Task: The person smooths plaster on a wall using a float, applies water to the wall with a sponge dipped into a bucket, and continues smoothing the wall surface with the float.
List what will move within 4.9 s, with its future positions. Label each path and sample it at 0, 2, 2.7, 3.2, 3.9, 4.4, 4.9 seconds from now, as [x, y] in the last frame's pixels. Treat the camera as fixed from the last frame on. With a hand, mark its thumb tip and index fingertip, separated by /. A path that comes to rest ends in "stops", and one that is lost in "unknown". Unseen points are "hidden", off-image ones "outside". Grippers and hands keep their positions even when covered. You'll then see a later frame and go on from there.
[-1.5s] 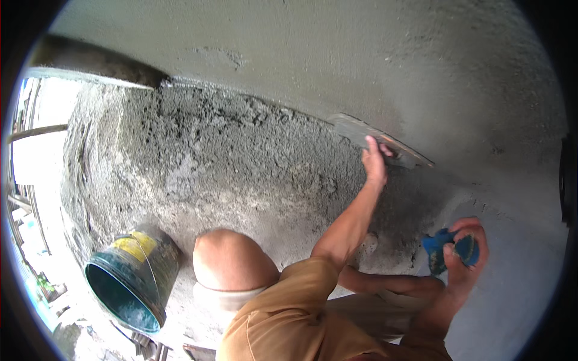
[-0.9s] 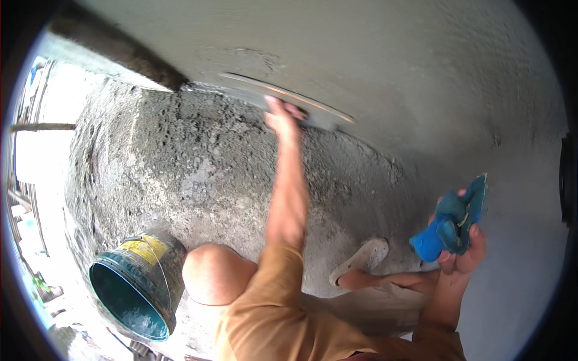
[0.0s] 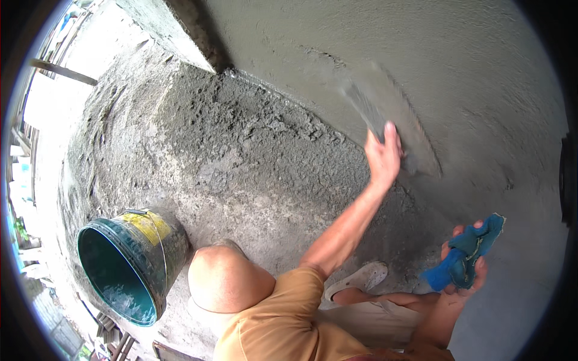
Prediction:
rectangular plastering float: [390, 119] outside hidden hidden hidden outside hidden
blue sponge: [464, 255] [437, 252] [308, 181] [286, 63] [433, 244] [421, 265] [434, 254]
right hand: [482, 261]/[477, 220] [458, 247]/[445, 226] [292, 194]/[303, 167] [295, 75]/[308, 52] [425, 239]/[437, 230] [415, 260]/[430, 251] [429, 249]/[441, 240]

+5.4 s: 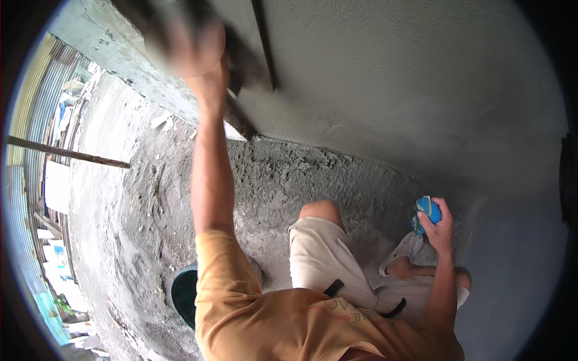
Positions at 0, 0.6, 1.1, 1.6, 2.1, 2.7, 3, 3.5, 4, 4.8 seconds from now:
rectangular plastering float: [235, 43] [247, 103] [210, 23] [224, 48] [243, 103] [250, 107] [253, 108] outside outside [270, 155]
blue sponge: [426, 213] [415, 214] [424, 204] [419, 205] [419, 226] [422, 211] [419, 222] [431, 208] [435, 197] [440, 204]
left hand: [212, 26]/[183, 18] [259, 106]/[233, 106] [213, 10]/[182, 12] outside [255, 108]/[228, 99] unknown
right hand: [420, 215]/[427, 206] [413, 215]/[419, 205] [420, 206]/[428, 195] [417, 206]/[422, 196] [418, 228]/[426, 218] [418, 212]/[424, 202] [415, 225]/[421, 215] [428, 209]/[437, 199] [431, 198]/[438, 188] [461, 183]/[443, 182]

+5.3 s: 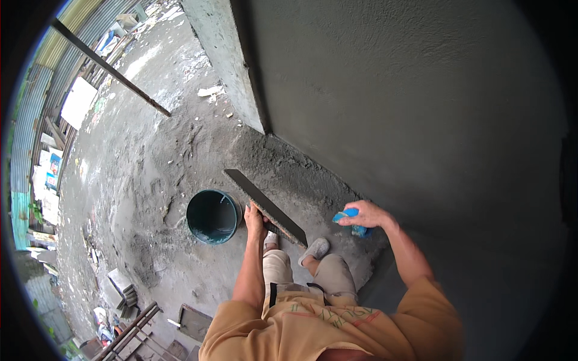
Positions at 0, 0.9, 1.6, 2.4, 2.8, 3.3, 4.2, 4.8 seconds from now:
rectangular plastering float: [266, 206] [262, 142] [291, 110] [328, 123] [284, 66] [302, 61] [291, 62] [325, 81]
blue sponge: [351, 219] [365, 163] [390, 195] [388, 192] [390, 182] [399, 182] [324, 152] [376, 134]
left hand: [252, 197]/[258, 201] [262, 144]/[261, 144] [286, 119]/[283, 112] [317, 127]/[311, 120] [279, 81]/[273, 75] [297, 85]/[288, 74] [287, 81]/[279, 74] [310, 96]/[303, 87]
right hand: [341, 220]/[346, 216] [356, 159]/[365, 158] [384, 195]/[389, 192] [380, 191]/[383, 187] [383, 183]/[386, 179] [393, 180]/[397, 177] [316, 153]/[326, 150] [371, 130]/[378, 125]

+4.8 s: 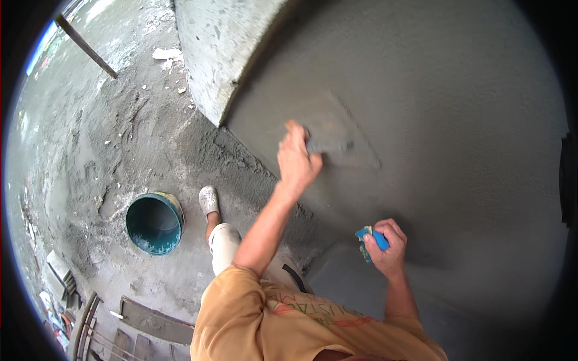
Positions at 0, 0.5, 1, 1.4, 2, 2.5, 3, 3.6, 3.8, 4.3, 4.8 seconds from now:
rectangular plastering float: [331, 137] [311, 137] [314, 150] [281, 97] [340, 141] [323, 171] [314, 172] [323, 148] [368, 103] [326, 166] [306, 82]
blue sponge: [372, 241] [370, 255] [357, 253] [345, 251] [346, 250] [350, 261] [351, 261] [339, 258] [324, 251] [337, 270] [325, 252]
left hand: [306, 147]/[301, 134] [297, 145]/[293, 135] [301, 158]/[298, 146] [269, 111]/[265, 102] [317, 154]/[310, 142] [311, 175]/[308, 165] [304, 175]/[304, 166] [327, 166]/[316, 153] [366, 108]/[343, 90] [328, 178]/[320, 172] [290, 106]/[279, 96]
right hand: [368, 234]/[377, 232] [365, 252]/[371, 250] [351, 248]/[357, 246] [340, 247]/[346, 244] [341, 247]/[346, 243] [346, 258]/[351, 253] [346, 258]/[351, 254] [333, 257]/[339, 253] [319, 257]/[325, 250] [331, 271]/[337, 267] [318, 255]/[325, 250]

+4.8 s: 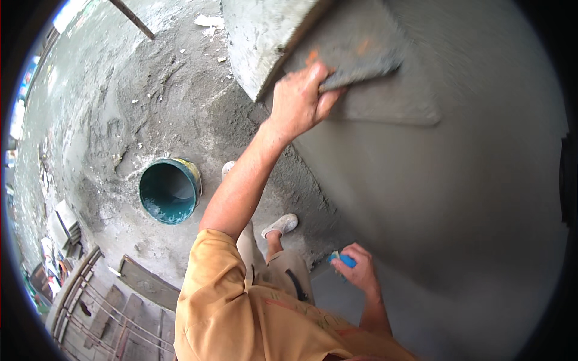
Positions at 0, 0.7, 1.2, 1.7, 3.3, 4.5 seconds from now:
rectangular plastering float: [361, 65] [425, 61] [327, 102] [294, 125] hidden [267, 94]
blue sponge: [342, 260] [342, 267] [341, 245] [302, 197] [296, 197] [297, 202]
left hand: [338, 89]/[327, 75] [383, 74]/[370, 46] [352, 54]/[339, 29] [287, 131]/[284, 118] unknown
right hand: [334, 262]/[343, 258] [335, 265]/[344, 263] [336, 241]/[341, 242] [298, 195]/[303, 193] [293, 197]/[298, 195] [292, 201]/[297, 200]

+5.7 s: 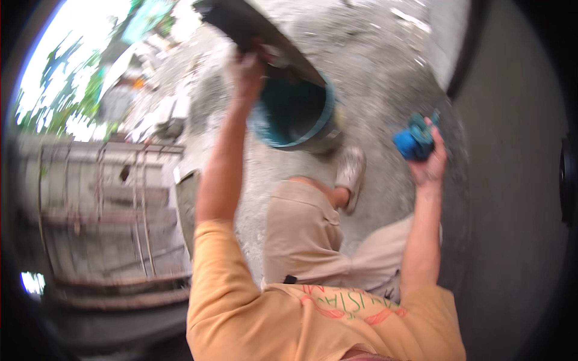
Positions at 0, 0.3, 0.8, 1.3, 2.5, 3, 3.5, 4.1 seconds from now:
rectangular plastering float: [262, 41] [257, 80] [209, 111] [205, 171] [303, 120] [319, 134] [290, 128] [305, 141]
blue sponge: [415, 139] [381, 133] [298, 106] hidden [243, 112] [252, 115] [255, 101] [300, 116]
left hand: [257, 46]/[260, 46] [252, 77]/[253, 76] [195, 110]/[199, 106] [199, 171]/[200, 175] [292, 120]/[293, 124] [307, 132]/[306, 132] [277, 128]/[284, 130] [308, 137]/[309, 143]
right hand: [435, 129]/[422, 118] [391, 123]/[391, 111] [300, 113]/[302, 102] [322, 134]/[323, 123] [230, 114]/[241, 115] [241, 110]/[253, 120] [239, 100]/[248, 107] [294, 108]/[308, 105]

